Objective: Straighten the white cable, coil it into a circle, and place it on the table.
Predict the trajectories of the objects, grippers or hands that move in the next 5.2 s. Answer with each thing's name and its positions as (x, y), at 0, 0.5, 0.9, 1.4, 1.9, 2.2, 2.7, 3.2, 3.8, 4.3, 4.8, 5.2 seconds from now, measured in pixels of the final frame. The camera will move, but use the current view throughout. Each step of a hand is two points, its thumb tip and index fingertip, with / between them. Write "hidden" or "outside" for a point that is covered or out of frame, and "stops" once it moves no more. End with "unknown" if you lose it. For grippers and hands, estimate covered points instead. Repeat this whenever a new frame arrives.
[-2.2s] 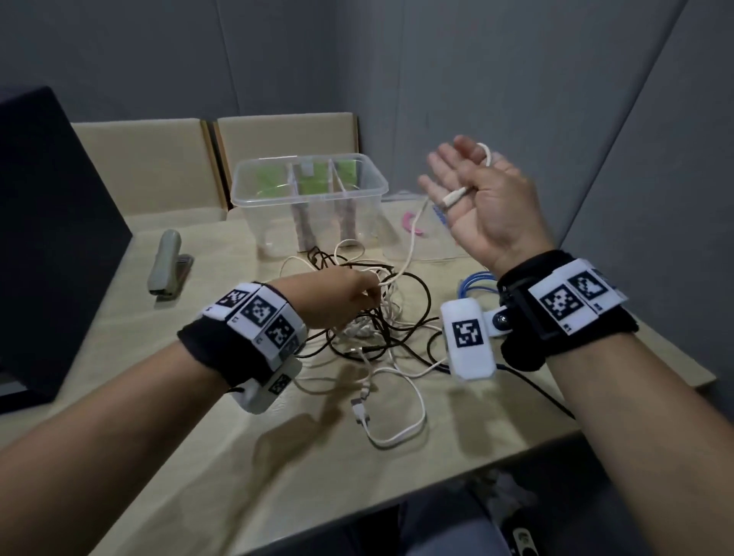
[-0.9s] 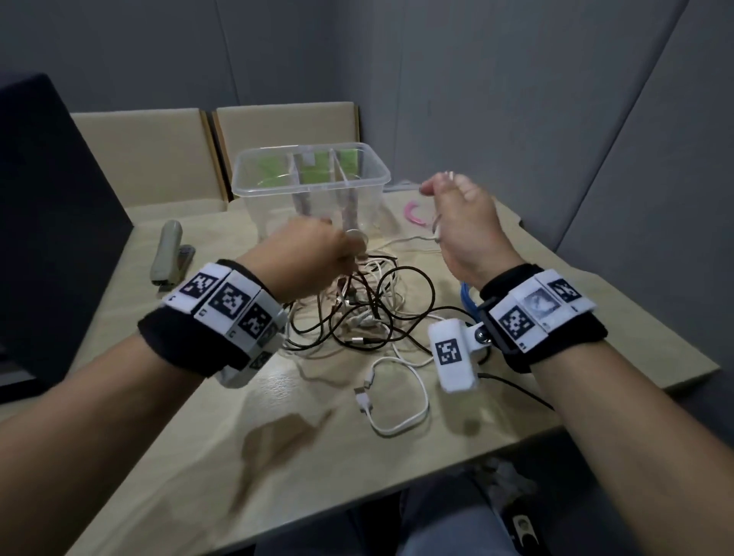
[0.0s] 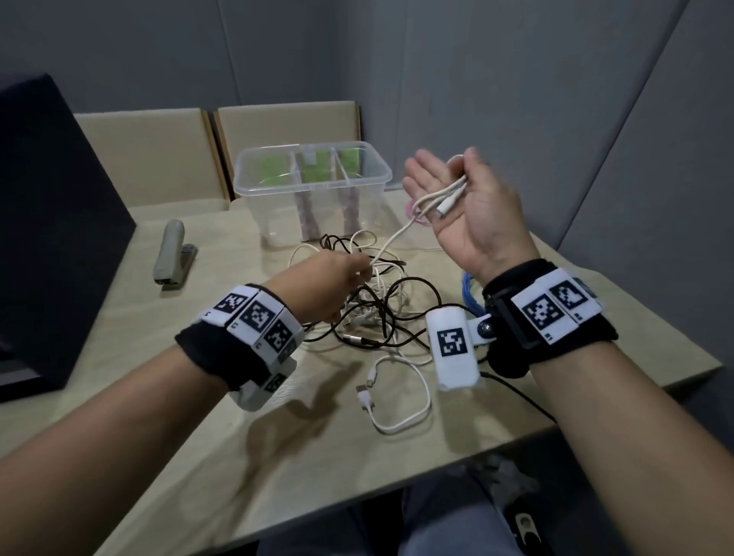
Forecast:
white USB cable: (419, 212) (375, 201) (401, 181) (386, 241) (377, 231) (385, 228) (393, 239) (387, 233) (396, 235) (384, 235) (384, 235) (394, 226)
left hand: (359, 275)/(361, 282) (354, 180)/(350, 185) (346, 231)/(348, 242) (346, 258)/(344, 268) (349, 204)/(360, 215) (386, 235)/(387, 239) (391, 213)/(387, 235) (377, 211)/(362, 222) (353, 239)/(357, 242) (358, 209)/(367, 208) (371, 217)/(367, 215) (400, 207)/(391, 220)
right hand: (464, 150)/(447, 167) (386, 202)/(385, 239) (429, 157)/(434, 197) (395, 191)/(382, 214) (386, 187)/(385, 226) (402, 174)/(405, 225) (404, 196)/(398, 224) (403, 217)/(386, 213) (418, 222)/(412, 233) (404, 230)/(393, 229) (402, 225)/(388, 218) (403, 213)/(395, 208)

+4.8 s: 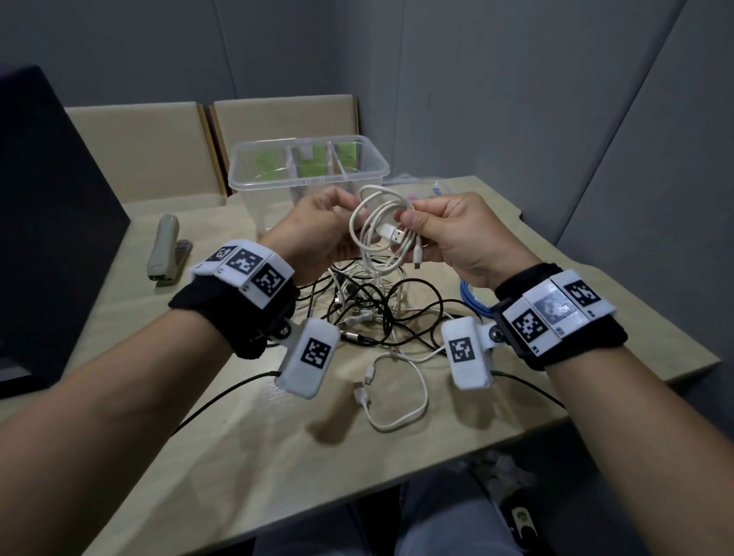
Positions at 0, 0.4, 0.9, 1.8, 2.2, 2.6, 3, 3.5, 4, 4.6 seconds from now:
white USB cable: (381, 229) (391, 220) (387, 223) (404, 233) (399, 230) (398, 212) (403, 212) (394, 209) (396, 216) (390, 215)
left hand: (368, 211)/(363, 209) (397, 201)/(387, 214) (393, 221)/(399, 229) (386, 280)/(383, 274) (375, 273)/(362, 261) (362, 216)/(355, 213) (385, 242)/(386, 230) (374, 226)/(365, 211) (377, 219)/(371, 206) (374, 223)/(364, 208)
right hand: (399, 219)/(385, 212) (400, 207)/(392, 202) (396, 214)/(383, 212) (402, 197)/(406, 200) (411, 187)/(408, 200) (419, 192)/(406, 195) (422, 186)/(412, 191) (420, 204)/(422, 190) (400, 236)/(401, 238) (400, 228)/(400, 248)

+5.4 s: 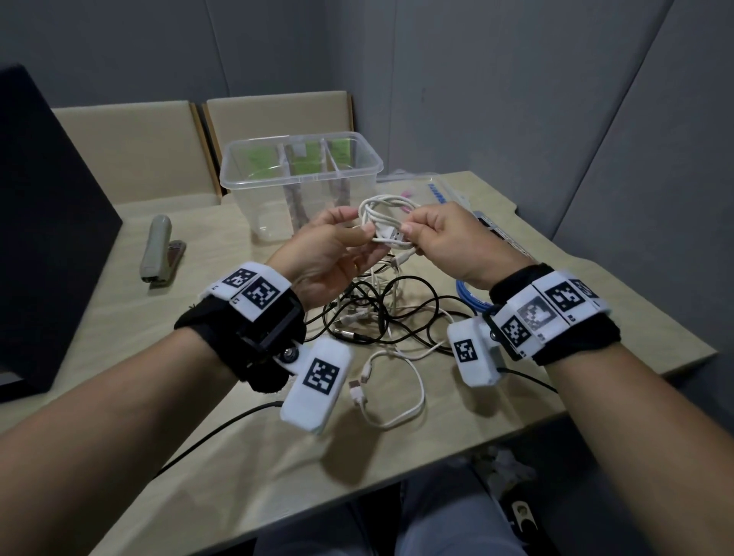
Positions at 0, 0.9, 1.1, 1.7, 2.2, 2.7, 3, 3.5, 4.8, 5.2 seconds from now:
white USB cable: (387, 219) (394, 210) (391, 206) (389, 204) (389, 226) (392, 229) (385, 229) (406, 229) (394, 227) (393, 226)
left hand: (374, 230)/(365, 211) (385, 221)/(387, 217) (384, 207)/(375, 205) (381, 195)/(367, 190) (373, 234)/(363, 220) (380, 230)/(378, 236) (372, 234)/(369, 236) (388, 206)/(390, 258) (377, 197)/(390, 225) (372, 189)/(382, 218)
right hand: (400, 227)/(396, 247) (391, 231)/(385, 234) (387, 231)/(378, 236) (390, 236)/(385, 227) (407, 221)/(412, 200) (410, 227)/(408, 205) (401, 228)/(403, 206) (414, 221)/(409, 204) (400, 231)/(410, 202) (403, 208)/(396, 208)

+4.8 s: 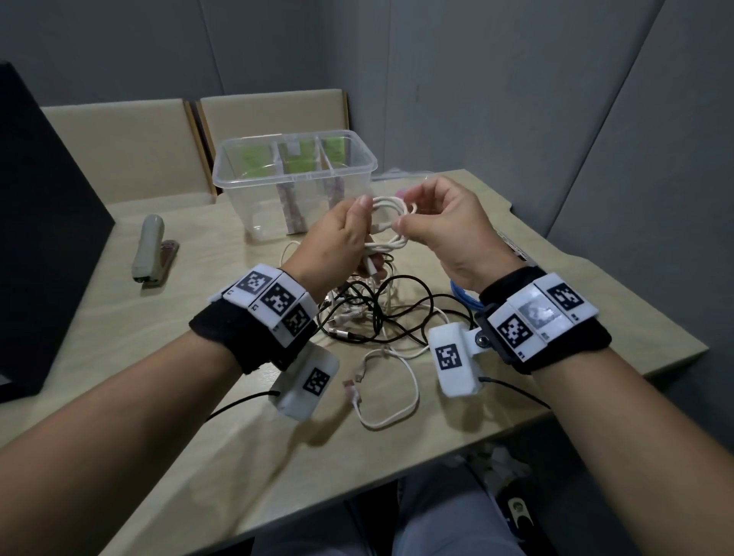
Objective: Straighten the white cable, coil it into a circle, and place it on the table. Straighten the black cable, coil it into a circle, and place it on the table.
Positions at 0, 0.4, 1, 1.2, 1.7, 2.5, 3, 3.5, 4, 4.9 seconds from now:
white USB cable: (387, 225) (386, 225) (403, 237) (423, 243) (417, 268) (412, 275) stops
black USB cable: (373, 308) (373, 308) (373, 308) (373, 308) (364, 323) (291, 248) (275, 284) (316, 272) (316, 256) (348, 226)
left hand: (370, 195)/(384, 223) (365, 187)/(376, 216) (375, 216)/(382, 229) (387, 304)/(379, 298) (350, 297)/(345, 291) (279, 170)/(275, 183) (264, 215)/(277, 192) (353, 223)/(360, 227) (327, 204)/(333, 201) (336, 174)/(333, 184)
right hand: (394, 229)/(404, 200) (397, 206)/(390, 207) (420, 224)/(424, 223) (439, 236)/(449, 227) (436, 267)/(429, 257) (381, 332)/(377, 317) (362, 286)/(361, 291) (379, 204)/(377, 189) (413, 167)/(411, 195) (393, 197)/(392, 239)

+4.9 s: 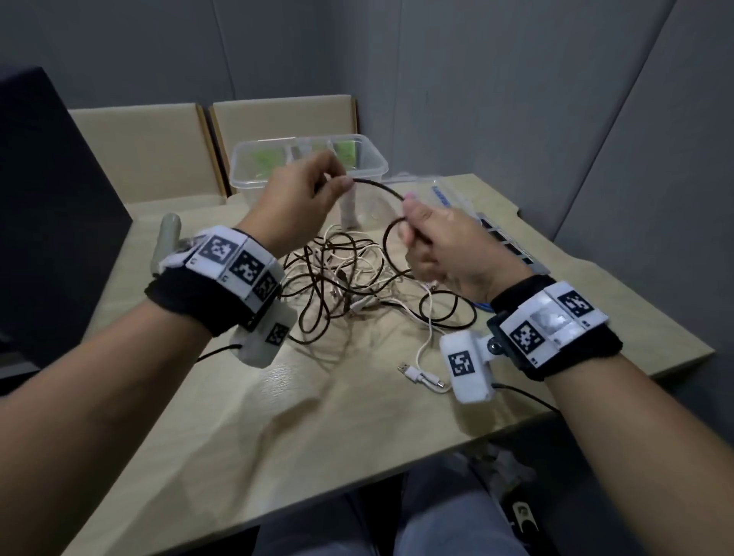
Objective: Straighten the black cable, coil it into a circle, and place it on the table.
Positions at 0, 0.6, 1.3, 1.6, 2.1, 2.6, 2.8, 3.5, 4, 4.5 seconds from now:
black USB cable: (373, 218) (385, 261) (411, 201) (395, 263) (363, 234) (412, 193) (427, 181) (440, 181) (381, 224) (433, 176)
left hand: (352, 175)/(348, 184) (379, 278)/(369, 286) (384, 282)/(379, 285) (369, 321)/(372, 322) (346, 172)/(342, 234) (332, 234)/(314, 247) (297, 241)/(279, 244) (376, 256)/(389, 257) (360, 212)/(363, 216) (341, 246)/(336, 253)
right hand: (406, 197)/(404, 237) (411, 209)/(394, 221) (455, 145)/(447, 176) (420, 179)/(402, 195) (370, 251)/(385, 273) (436, 157)/(445, 195) (457, 137)/(460, 176) (466, 131)/(449, 159) (396, 217)/(393, 240) (458, 136)/(454, 173)

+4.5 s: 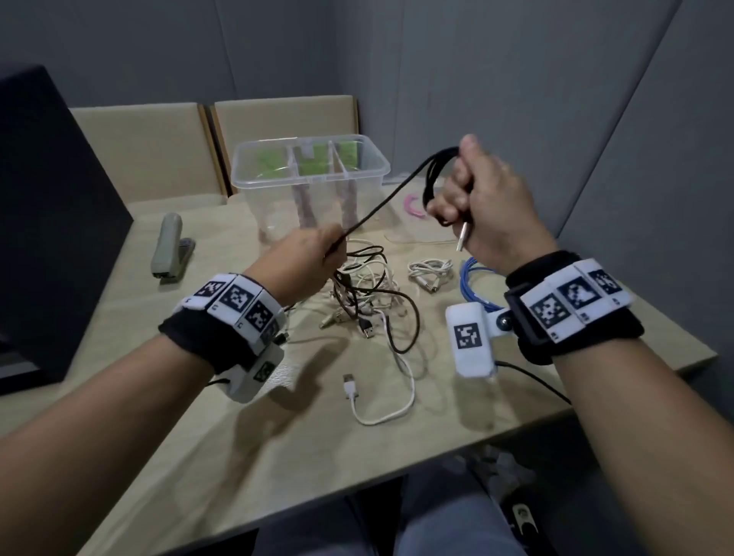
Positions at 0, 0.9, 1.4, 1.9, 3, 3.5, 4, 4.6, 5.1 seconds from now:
black USB cable: (436, 178) (402, 230) (448, 204) (391, 235) (392, 227) (416, 201) (386, 230) (395, 227) (402, 219)
left hand: (343, 247)/(337, 254) (350, 194)/(348, 190) (367, 308)/(360, 309) (356, 176)/(356, 178) (386, 191)/(378, 225) (358, 250)/(365, 252) (343, 198)/(345, 200) (402, 219)/(405, 226) (376, 208)/(388, 200)
right hand: (461, 137)/(457, 175) (397, 204)/(418, 236) (454, 151)/(434, 173) (385, 219)/(402, 251) (404, 207)/(391, 211) (437, 181)/(426, 189) (401, 212)/(392, 223) (404, 208)/(396, 220) (418, 202)/(410, 217)

